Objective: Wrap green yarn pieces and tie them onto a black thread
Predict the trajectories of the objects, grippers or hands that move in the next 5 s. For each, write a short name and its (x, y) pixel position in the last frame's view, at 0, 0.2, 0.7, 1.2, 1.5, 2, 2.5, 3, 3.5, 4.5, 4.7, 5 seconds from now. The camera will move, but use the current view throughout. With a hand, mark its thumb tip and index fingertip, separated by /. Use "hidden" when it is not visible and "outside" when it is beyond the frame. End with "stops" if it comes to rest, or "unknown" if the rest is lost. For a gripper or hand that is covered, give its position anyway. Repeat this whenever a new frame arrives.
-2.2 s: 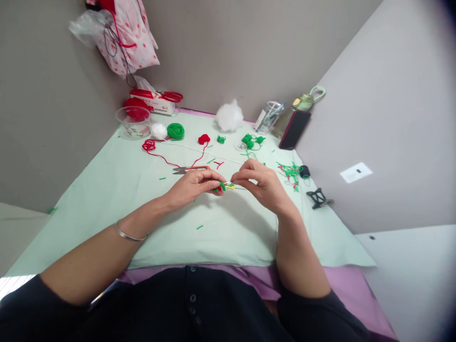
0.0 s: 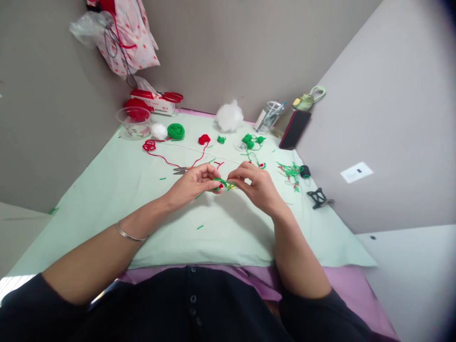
small green and red crochet piece with yarn tail: (221, 184) (221, 187) (217, 193) (218, 192) (221, 188) (222, 187) (222, 188) (223, 190) (219, 183) stops
thin metal yarn needle: (226, 181) (221, 179) (222, 181) (280, 151) (252, 159) (230, 179) (229, 181) (225, 183) (221, 177) (227, 175) (225, 177) (220, 177)
left hand: (223, 183)/(220, 179) (222, 184)/(219, 182) (223, 188)/(217, 187) (224, 194)/(217, 189) (223, 190)/(222, 186) (222, 186)/(223, 184) (222, 187)/(223, 186) (224, 188)/(224, 180) (220, 181)/(220, 170) stops
right hand: (230, 180)/(227, 182) (228, 179)/(222, 180) (229, 177)/(226, 180) (305, 144)/(294, 149) (260, 158)/(257, 157) (238, 176)/(231, 179) (238, 177)/(231, 179) (232, 182)/(225, 185) (232, 176)/(222, 177) (239, 173)/(228, 175) (238, 174)/(227, 176) (230, 176)/(222, 177)

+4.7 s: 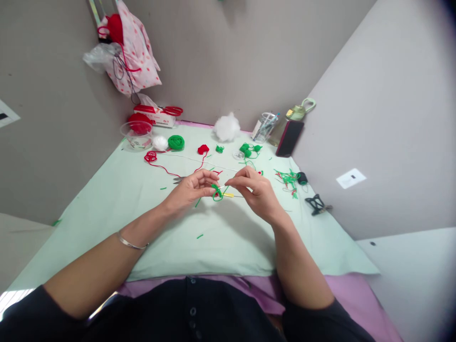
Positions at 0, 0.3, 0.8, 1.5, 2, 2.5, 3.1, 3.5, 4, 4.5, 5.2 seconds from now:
left hand: (218, 190)/(218, 180) (218, 191)/(218, 182) (217, 190)/(215, 184) (217, 186)/(214, 182) (218, 189)/(211, 182) (219, 191)/(215, 192) (221, 196)/(217, 192) (218, 189)/(215, 189) (218, 186)/(213, 187) (222, 192)/(214, 191) (221, 195)/(219, 191)
right hand: (235, 183)/(225, 185) (227, 185)/(220, 186) (222, 184)/(217, 185) (217, 189)/(211, 188) (216, 190)/(213, 192) (217, 189)/(213, 190) (307, 162)/(298, 162) (273, 164)/(275, 150) (220, 187)/(217, 188) (222, 188)/(221, 190) (229, 192)/(225, 196)

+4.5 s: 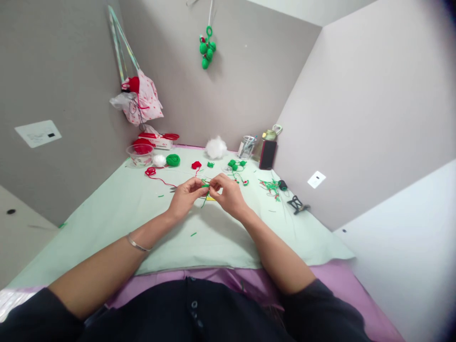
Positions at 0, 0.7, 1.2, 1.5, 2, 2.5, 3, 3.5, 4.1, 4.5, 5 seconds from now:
thin metal yarn needle: hidden hidden hidden hidden (209, 183) (212, 184) (218, 178) (236, 158) (213, 182) (213, 182) (209, 184)
right hand: (212, 188)/(211, 189) (216, 187)/(213, 191) (216, 188)/(214, 191) (216, 190)/(215, 193) (215, 183)/(208, 186) (216, 182)/(212, 185) (221, 178)/(217, 181) (239, 166)/(236, 160) (221, 179)/(215, 181) (219, 180)/(215, 182) (215, 184)/(210, 185)

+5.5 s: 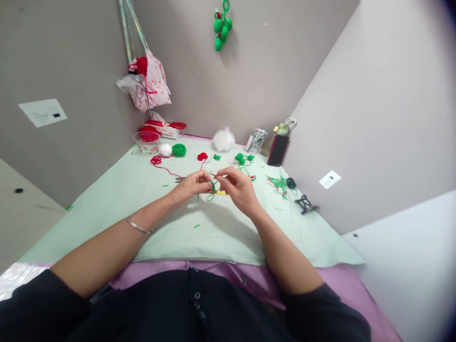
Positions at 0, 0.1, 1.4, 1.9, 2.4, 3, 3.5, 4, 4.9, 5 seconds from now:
thin metal yarn needle: (214, 177) (228, 170) (220, 178) (219, 180) (221, 179) (217, 181) (234, 170) (251, 157) (222, 175) (221, 176)
right hand: (218, 177)/(218, 180) (231, 167)/(230, 172) (226, 175)/(222, 178) (225, 178)/(219, 181) (227, 177)/(222, 180) (222, 180)/(218, 183) (215, 184)/(212, 186) (257, 155)/(256, 159) (228, 174)/(224, 175) (228, 175)/(223, 177)

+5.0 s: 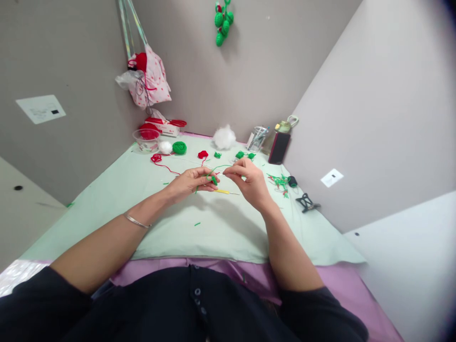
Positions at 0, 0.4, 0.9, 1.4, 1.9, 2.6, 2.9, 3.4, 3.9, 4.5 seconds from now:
small green and red crochet piece with yarn tail: (214, 180) (214, 181) (213, 183) (214, 181) (214, 181) (213, 186) (213, 193) (210, 185) (211, 183) (211, 190)
thin metal yarn needle: (222, 174) (221, 176) (219, 178) (217, 176) (218, 178) (214, 178) (214, 182) (225, 175) (215, 176) (226, 171)
left hand: (216, 177)/(217, 179) (216, 178)/(217, 180) (217, 179)/(217, 182) (215, 178)/(216, 179) (215, 179)/(216, 179) (217, 184)/(214, 187) (219, 189)/(212, 192) (215, 180)/(212, 182) (215, 179)/(210, 182) (217, 186)/(212, 188)
right hand: (228, 173)/(223, 175) (228, 174)/(222, 176) (225, 176)/(220, 177) (226, 177)/(217, 177) (226, 177)/(218, 177) (216, 180)/(214, 180) (214, 181)/(215, 185) (228, 175)/(226, 178) (220, 183)/(213, 178) (229, 168)/(227, 173)

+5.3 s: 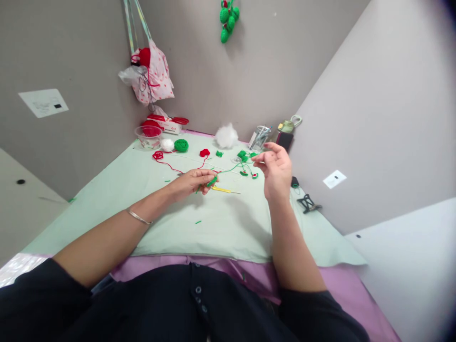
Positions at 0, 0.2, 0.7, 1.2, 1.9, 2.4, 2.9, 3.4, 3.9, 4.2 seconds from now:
small green and red crochet piece with yarn tail: (212, 181) (211, 181) (210, 181) (209, 179) (212, 179) (217, 195) (213, 200) (211, 177) stops
thin metal yarn needle: (263, 147) (226, 170) (221, 175) (220, 177) (220, 175) (235, 169) (250, 157) (244, 158) (219, 176) (218, 176)
left hand: (217, 178)/(216, 182) (216, 175)/(216, 182) (216, 175)/(214, 182) (215, 171)/(213, 178) (218, 176)/(216, 176) (220, 194)/(222, 177) (221, 198)/(224, 194) (218, 180)/(216, 177) stops
right hand: (265, 152)/(265, 148) (232, 170)/(229, 171) (228, 174)/(223, 177) (227, 176)/(222, 179) (227, 175)/(223, 177) (238, 167)/(237, 166) (255, 158)/(252, 158) (247, 159)/(245, 158) (225, 177)/(221, 179) (226, 178)/(221, 180)

